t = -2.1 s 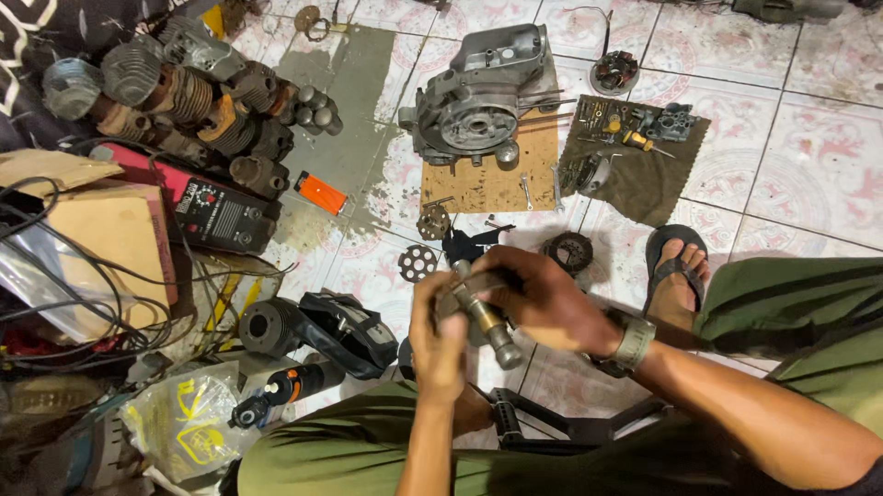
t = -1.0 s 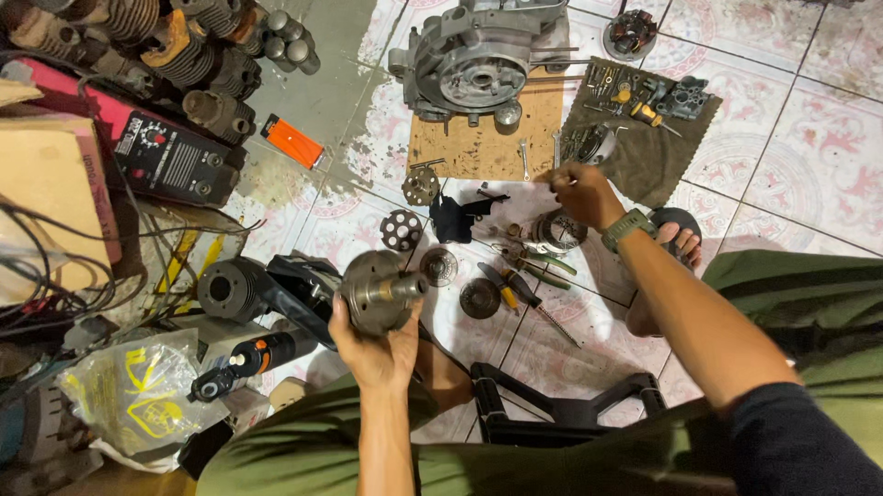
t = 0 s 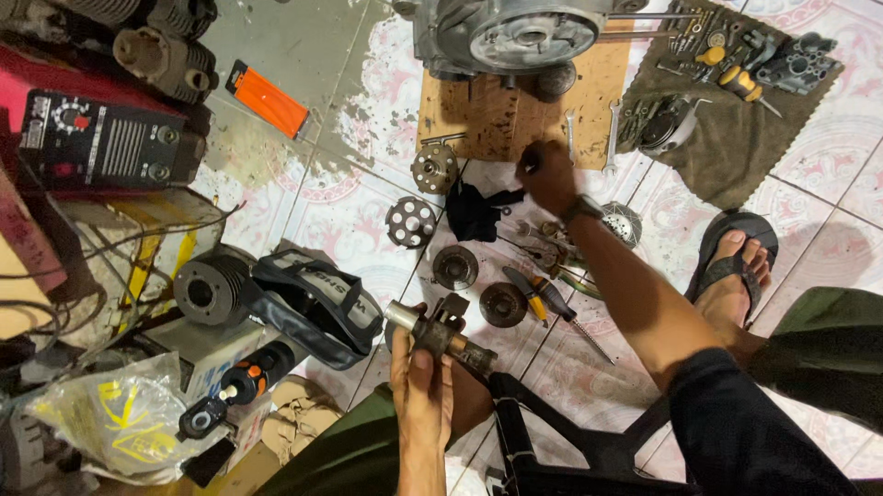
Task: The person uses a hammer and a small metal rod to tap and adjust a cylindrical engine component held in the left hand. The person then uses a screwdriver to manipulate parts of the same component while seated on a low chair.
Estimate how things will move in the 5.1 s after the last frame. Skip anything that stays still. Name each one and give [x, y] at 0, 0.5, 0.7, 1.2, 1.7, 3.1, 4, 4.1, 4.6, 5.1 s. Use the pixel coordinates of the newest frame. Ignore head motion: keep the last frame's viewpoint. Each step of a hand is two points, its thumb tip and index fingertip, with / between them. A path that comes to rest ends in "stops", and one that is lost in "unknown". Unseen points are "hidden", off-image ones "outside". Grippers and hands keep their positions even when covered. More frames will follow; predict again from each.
small metal rod: [528, 168] [497, 258] [456, 328] [443, 335] [440, 340] hidden hidden [492, 237] [502, 268] [526, 342]
left hand: [421, 353]/[422, 310] [468, 393]/[445, 327] [451, 400]/[435, 315] [446, 390]/[434, 318] [446, 394]/[431, 312] [435, 339]/[444, 335] [425, 316]/[438, 294] [426, 316]/[439, 294] [435, 335]/[427, 331] [463, 359]/[466, 358]
right hand: [522, 166]/[523, 164] [518, 227]/[542, 217] [466, 307]/[489, 289] [456, 313]/[486, 315] [456, 326]/[483, 325] [458, 347]/[473, 344] [503, 248]/[501, 244] [501, 242]/[500, 239] [506, 266]/[501, 255] [538, 334]/[530, 327]

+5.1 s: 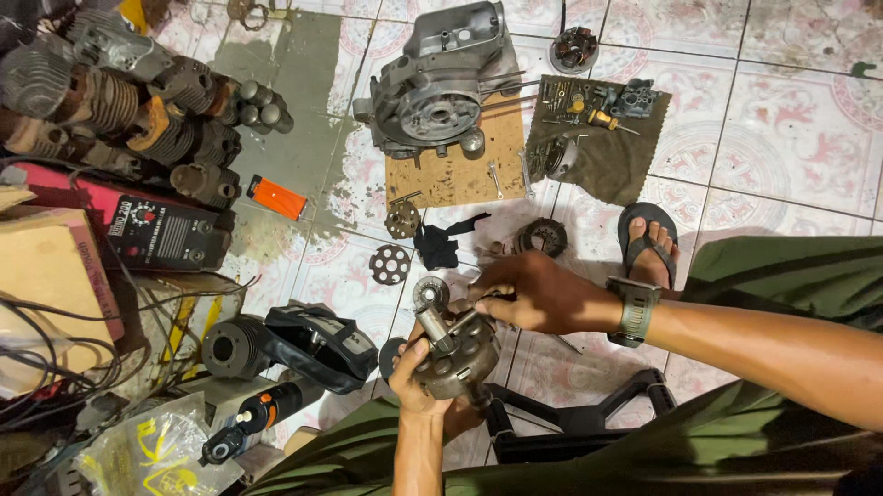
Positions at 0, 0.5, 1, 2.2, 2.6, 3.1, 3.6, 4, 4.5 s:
small metal rod: [466, 317] [488, 333] [493, 327] [502, 319] [505, 320] [506, 321] [502, 321] stops
left hand: [423, 345]/[426, 342] [440, 341]/[446, 316] [439, 339]/[451, 317] [456, 335]/[473, 300] [458, 338]/[479, 313] [458, 340]/[476, 314] [451, 336]/[470, 308] [449, 336]/[466, 309] [455, 341]/[472, 319]
right hand: [477, 307]/[473, 301] [505, 320]/[488, 311] [516, 325]/[496, 312] [515, 318]/[505, 301] [516, 319]/[506, 301] [522, 318]/[507, 302] [514, 315]/[504, 302] [510, 314]/[508, 304] [505, 319]/[502, 306]

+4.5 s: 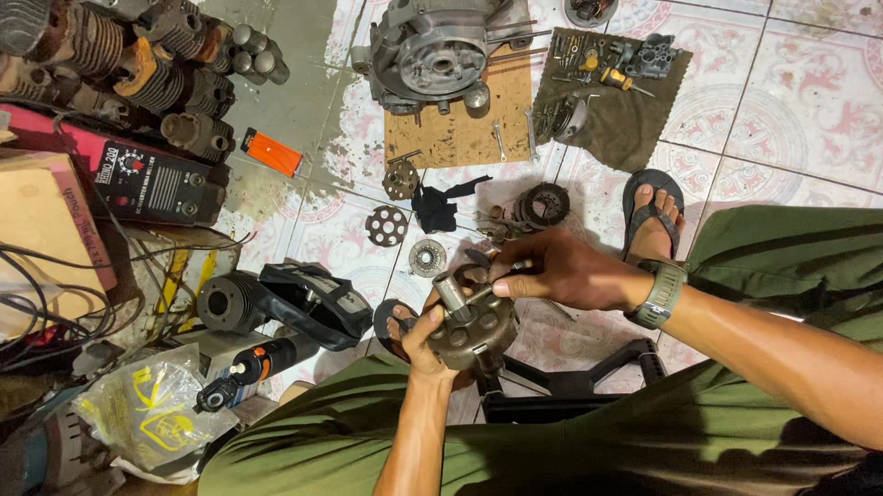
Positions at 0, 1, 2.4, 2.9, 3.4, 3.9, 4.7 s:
small metal rod: [483, 292] hidden [487, 269] [489, 271] [487, 269] [485, 269] hidden
left hand: [442, 314]/[461, 293] [463, 309]/[463, 262] [497, 324]/[444, 281] stops
right hand: [490, 289]/[489, 277] [480, 275]/[488, 261] [485, 288]/[489, 274] [484, 293]/[480, 277] [479, 287]/[476, 272] [476, 287]/[470, 272] [480, 282]/[466, 265]

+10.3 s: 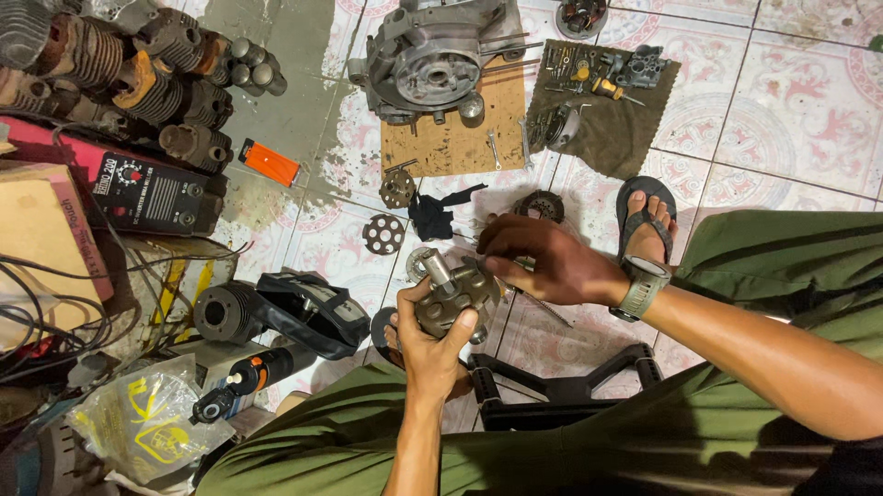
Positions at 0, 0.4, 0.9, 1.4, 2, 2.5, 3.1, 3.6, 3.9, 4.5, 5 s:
right hand: [492, 267]/[483, 261] [499, 272]/[477, 260] [506, 272]/[474, 259] [511, 272]/[477, 262] [507, 271]/[474, 258] [490, 271]/[481, 262] stops

